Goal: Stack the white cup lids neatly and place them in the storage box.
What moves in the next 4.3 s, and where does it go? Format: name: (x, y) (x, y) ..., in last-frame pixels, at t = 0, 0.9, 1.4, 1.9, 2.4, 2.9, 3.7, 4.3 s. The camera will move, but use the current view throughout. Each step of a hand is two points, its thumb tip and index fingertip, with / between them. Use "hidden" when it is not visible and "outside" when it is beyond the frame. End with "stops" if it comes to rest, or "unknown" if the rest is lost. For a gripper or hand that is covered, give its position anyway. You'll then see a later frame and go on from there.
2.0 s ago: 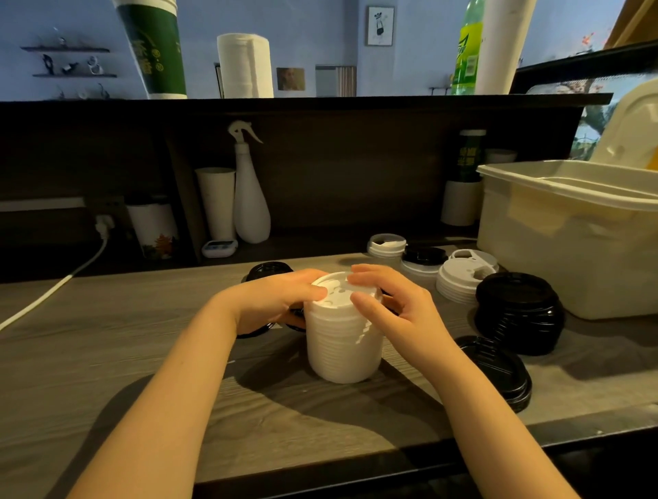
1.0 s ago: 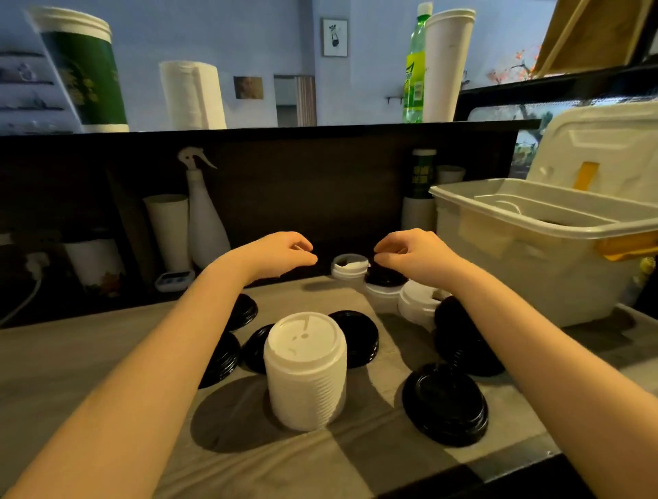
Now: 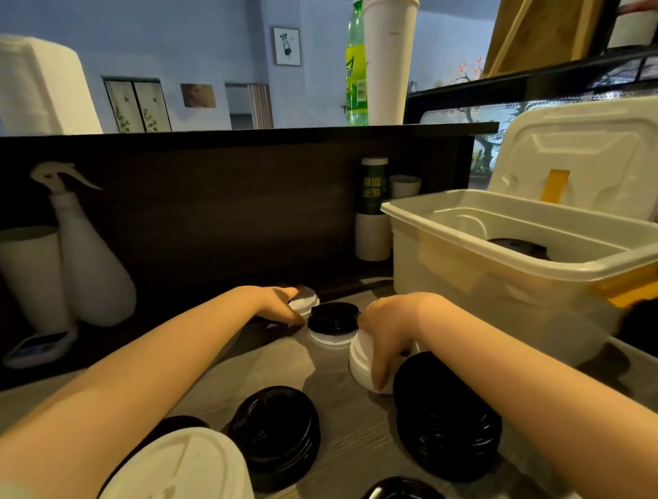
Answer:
tall stack of white lids: (180, 473) (180, 473) (180, 473) (180, 473) outside (222, 492) (213, 496) (219, 493)
thin stack of white lids: (300, 301) (216, 294) (141, 460) (172, 484) (209, 469) hidden hidden hidden
short stack of white lids: (372, 360) (305, 323) (268, 357) (214, 440) outside (161, 492) (155, 496) hidden
left hand: (305, 323)/(296, 290) (231, 315)/(207, 263) outside/(174, 371) outside/(191, 419) outside/(205, 396) (140, 449)/(209, 385) (148, 455)/(206, 387) (161, 411)/(219, 405)
right hand: (370, 383)/(365, 340) (294, 338)/(293, 263) (259, 353)/(282, 285) (231, 436)/(243, 334) (205, 487)/(206, 381) outside/(180, 421) outside/(181, 429) (217, 412)/(201, 387)

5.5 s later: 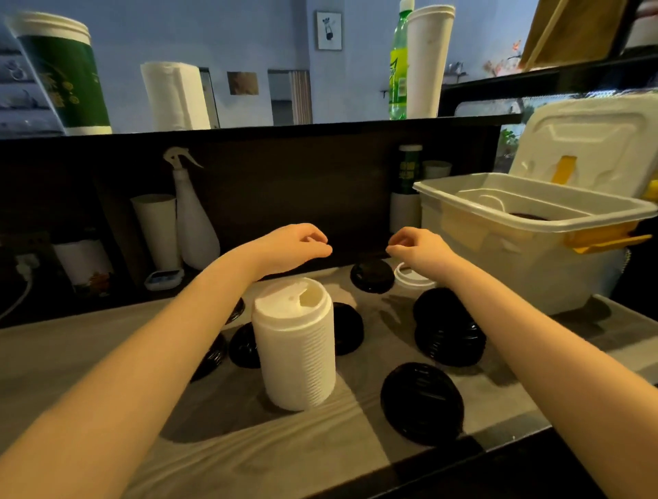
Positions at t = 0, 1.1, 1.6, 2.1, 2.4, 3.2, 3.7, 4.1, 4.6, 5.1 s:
tall stack of white lids: (295, 345) (295, 345) (295, 345) (298, 342) (294, 342) (298, 337) (300, 308) (359, 196) (457, 93) (538, 160)
single white lid: (413, 276) (350, 215) (295, 279) (289, 293) (287, 294) hidden hidden hidden hidden hidden
left hand: (332, 246)/(332, 241) (329, 209)/(333, 215) (274, 261)/(257, 291) (268, 283)/(290, 286) (270, 284)/(291, 285) (254, 323)/(269, 340) (261, 297)/(287, 301) (329, 176)/(341, 197) (435, 57)/(457, 57) (532, 92)/(514, 153)
right hand: (385, 245)/(386, 243) (340, 235)/(346, 177) (301, 289)/(299, 260) (302, 286)/(297, 286) (310, 288)/(297, 287) (305, 296)/(322, 294) (313, 277)/(311, 278) (383, 164)/(387, 170) (490, 47)/(485, 66) (569, 86)/(561, 123)

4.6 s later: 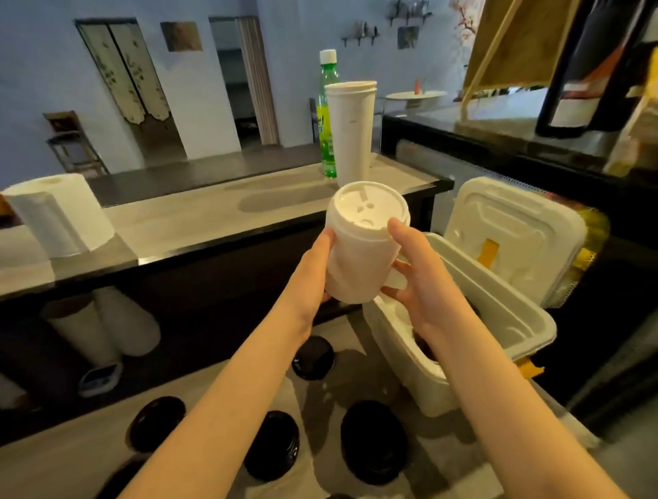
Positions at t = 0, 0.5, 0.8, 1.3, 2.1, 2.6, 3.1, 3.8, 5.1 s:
tall stack of white lids: (364, 242) (459, 271) (460, 308) (458, 332) (447, 355) (440, 359) (442, 362) (446, 353) (443, 351)
tall stack of black lids: (427, 345) (427, 345) (427, 345) (427, 345) (427, 345) (427, 345) (448, 306) (447, 309) (443, 316)
left hand: (331, 226)/(355, 227) (442, 232)/(433, 268) (438, 255)/(448, 310) (455, 303)/(437, 322) (445, 332)/(426, 333) (433, 338)/(418, 338) (472, 371)/(437, 331) (450, 356)/(424, 340) (380, 280)/(364, 256)
right hand: (387, 223)/(389, 220) (479, 225)/(476, 243) (471, 260)/(469, 281) (471, 312)/(458, 310) (458, 337)/(459, 344) (454, 317)/(456, 325) (462, 316)/(438, 298) (464, 309)/(437, 301) (390, 273)/(395, 268)

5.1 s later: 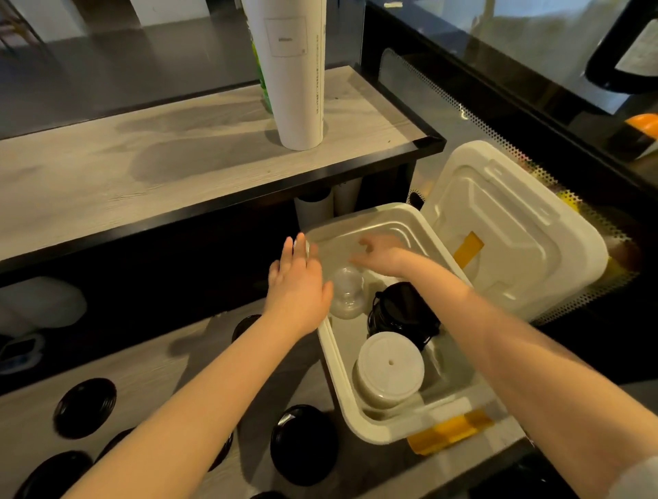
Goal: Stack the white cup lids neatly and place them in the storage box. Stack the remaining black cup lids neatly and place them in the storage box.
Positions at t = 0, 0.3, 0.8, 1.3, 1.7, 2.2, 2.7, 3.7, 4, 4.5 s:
tall stack of white lids: (389, 370) (389, 370) (391, 369) (399, 364) (432, 349) (425, 354) (425, 354) (425, 354) hidden hidden
stack of black lids: (213, 448) (213, 448) (213, 448) (213, 448) (213, 448) (213, 448) (213, 448) (208, 438) (211, 458) outside
tall stack of black lids: (402, 314) (406, 311) (392, 300) (389, 292) (398, 282) (397, 297) (393, 302) (393, 302) hidden hidden
left hand: (328, 277)/(314, 240) (401, 327)/(379, 327) (395, 365)/(368, 351) (401, 353)/(379, 339) (406, 329)/(405, 330) (385, 290)/(376, 289) (187, 401)/(183, 359) (228, 455)/(206, 400) (229, 477)/(209, 426) outside/(177, 462)
right hand: (347, 258)/(357, 245) (419, 327)/(398, 276) (412, 320)/(389, 269) (419, 301)/(389, 255) (443, 285)/(413, 245) (423, 289)/(416, 273) (270, 395)/(268, 356) outside outside outside

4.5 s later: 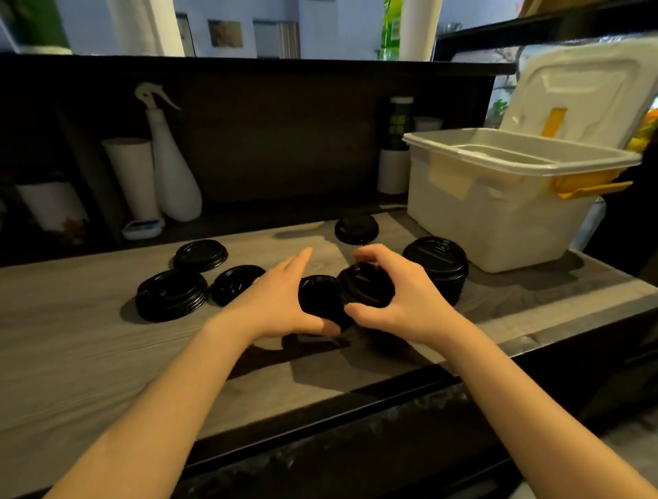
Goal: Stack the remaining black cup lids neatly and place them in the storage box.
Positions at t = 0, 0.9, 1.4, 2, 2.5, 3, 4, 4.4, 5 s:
stack of black lids: (322, 300) (308, 308) (317, 298) (318, 298) (318, 298) (313, 284) stops
short stack of black lids: (366, 287) (308, 288) hidden hidden hidden hidden hidden hidden hidden
thin stack of black lids: (236, 284) (254, 280) (286, 238) (316, 277) (317, 277) hidden hidden hidden hidden
thick stack of black lids: (437, 268) (437, 268) (437, 268) (437, 268) (437, 268) (437, 268) (420, 228) (318, 245) (313, 255)
left hand: (339, 329)/(317, 242) (277, 285)/(251, 265) (308, 244)/(283, 207) (314, 253)/(304, 240) (302, 270)/(309, 263) (349, 210)/(350, 196) (407, 207)/(396, 215) (298, 224)/(289, 250) (297, 236)/(307, 248)
right hand: (343, 308)/(346, 254) (296, 333)/(291, 277) (346, 237)/(340, 215) (333, 265)/(326, 255) (332, 264)/(327, 253) (410, 221)/(409, 204) (436, 221)/(439, 203) (326, 224)/(327, 215) (315, 231)/(318, 220)

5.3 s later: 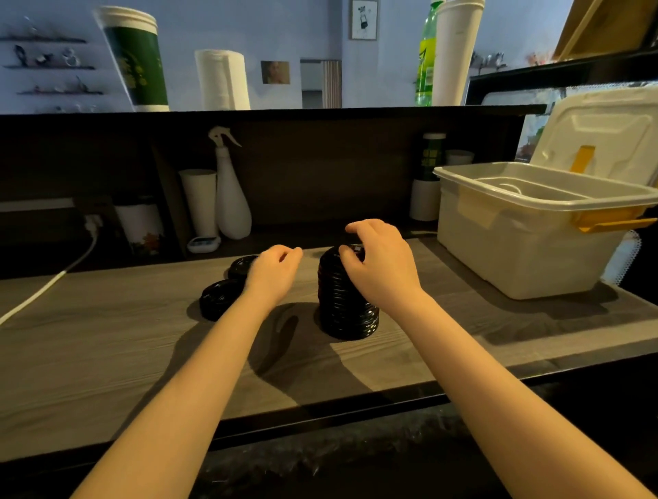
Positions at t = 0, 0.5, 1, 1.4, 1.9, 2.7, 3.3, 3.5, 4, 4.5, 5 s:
stack of black lids: (347, 298) (347, 298) (347, 298) (347, 298) (347, 298) (347, 298) (347, 298) (347, 298) (347, 288) stops
short stack of black lids: (220, 299) (234, 296) (193, 282) (194, 281) (200, 269) (274, 249) (291, 219) (331, 221) (346, 250) hidden hidden
black cup lid: (242, 268) (244, 268) (253, 270) (255, 269) (260, 233) (342, 244) (344, 253) (347, 254) hidden hidden hidden
left hand: (298, 246)/(299, 257) (254, 313)/(221, 266) (209, 289)/(174, 259) (210, 288)/(177, 260) (214, 277)/(178, 244) (290, 258)/(262, 227) (305, 226)/(286, 202) (345, 231)/(335, 202) (346, 235)/(335, 218) (331, 239)/(343, 244) (328, 240)/(344, 243)
right hand: (342, 242)/(346, 221) (253, 278)/(248, 259) (228, 270)/(250, 243) (229, 277)/(254, 253) (226, 240)/(251, 216) (325, 259)/(327, 233) (333, 276)/(332, 241) (335, 284)/(368, 208) (340, 286)/(349, 240) (390, 222)/(383, 217) (369, 258)/(389, 235)

